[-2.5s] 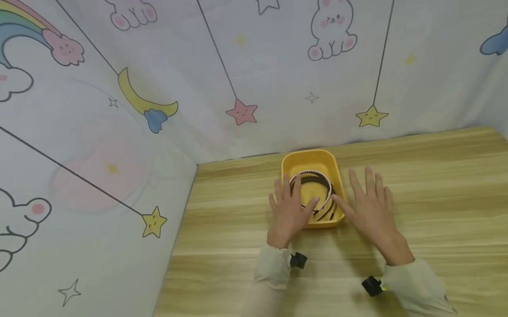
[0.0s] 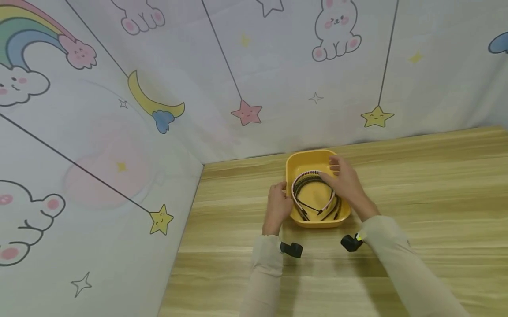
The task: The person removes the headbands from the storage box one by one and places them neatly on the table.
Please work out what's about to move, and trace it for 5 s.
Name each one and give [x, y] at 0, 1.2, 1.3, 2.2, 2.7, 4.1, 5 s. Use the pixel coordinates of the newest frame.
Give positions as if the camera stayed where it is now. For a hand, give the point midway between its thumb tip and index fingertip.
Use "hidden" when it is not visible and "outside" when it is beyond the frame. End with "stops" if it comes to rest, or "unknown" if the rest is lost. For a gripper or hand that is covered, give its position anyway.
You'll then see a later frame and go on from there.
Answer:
pink headband: [312, 172] [312, 172] [312, 172] [311, 173] [312, 171] [316, 160] [329, 154]
right hand: [320, 165] [310, 168] [311, 169] [315, 173] [315, 171] [320, 160] [335, 155]

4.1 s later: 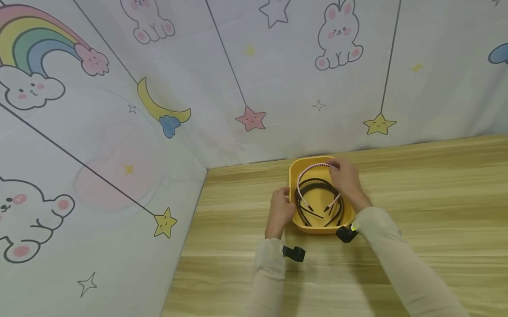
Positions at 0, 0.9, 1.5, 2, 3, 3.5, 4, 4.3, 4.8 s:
pink headband: [319, 165] [332, 160] [349, 154] [357, 154] [369, 163] [369, 170] stops
right hand: [323, 165] [338, 161] [355, 156] [363, 156] [375, 166] [372, 171] stops

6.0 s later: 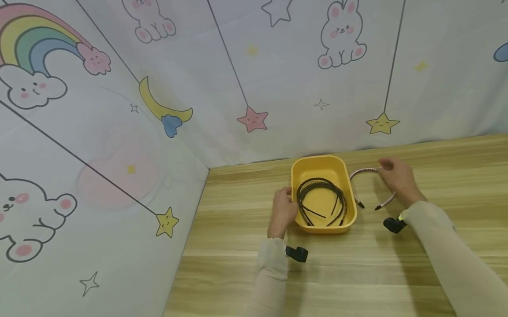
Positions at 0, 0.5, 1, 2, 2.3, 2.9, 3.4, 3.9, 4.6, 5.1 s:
right hand: [372, 165] [361, 159] [349, 155] [319, 164] [316, 168] [315, 172] [316, 175] [317, 178] [317, 176] [315, 172]

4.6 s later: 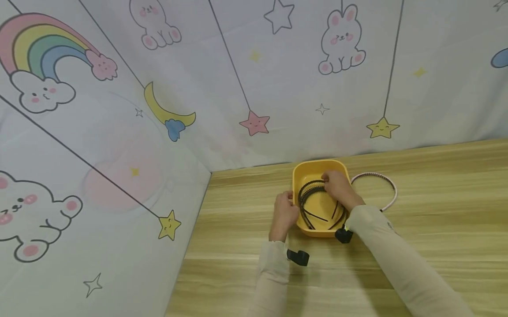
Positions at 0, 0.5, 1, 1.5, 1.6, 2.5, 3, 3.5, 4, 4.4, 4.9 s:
thin black headband: [319, 180] [318, 178] [317, 173] [322, 167] [324, 165] [340, 158] [358, 153] [376, 157] [393, 162] [407, 168] [417, 170]
right hand: [319, 179] [316, 175] [317, 170] [324, 166] [327, 165] [347, 158] [366, 156] [386, 160] [404, 166] [419, 173] [431, 175]

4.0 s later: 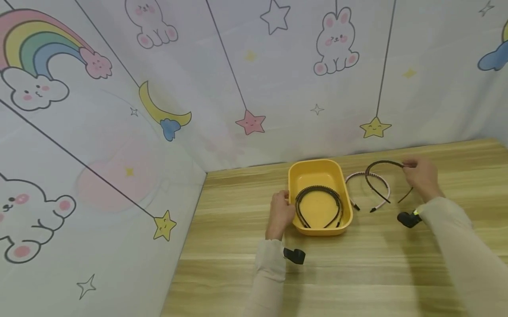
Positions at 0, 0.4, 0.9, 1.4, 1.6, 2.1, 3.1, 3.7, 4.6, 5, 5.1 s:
thin black headband: [386, 161] [400, 166] [409, 169] [411, 170] stops
right hand: [396, 165] [411, 172] [422, 174] [423, 175] [424, 175] [424, 175] [411, 167] [384, 157] [344, 158] [327, 165] [325, 166]

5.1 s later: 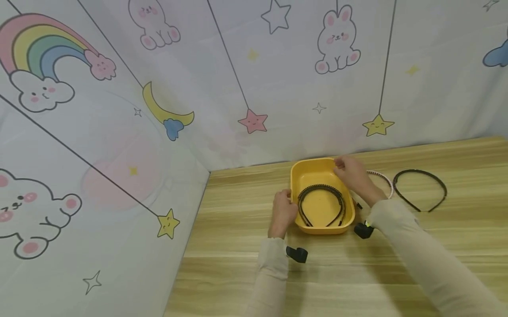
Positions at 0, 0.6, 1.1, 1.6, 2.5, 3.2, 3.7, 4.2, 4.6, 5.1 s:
dark toothed headband: [320, 185] [320, 185] [320, 185] [320, 185] [318, 187] [317, 188] [317, 187] [317, 180] [316, 174] [319, 166]
right hand: [327, 165] [318, 169] [313, 174] [313, 178] [315, 182] [315, 184] [312, 183] [312, 177] [313, 171] [318, 164]

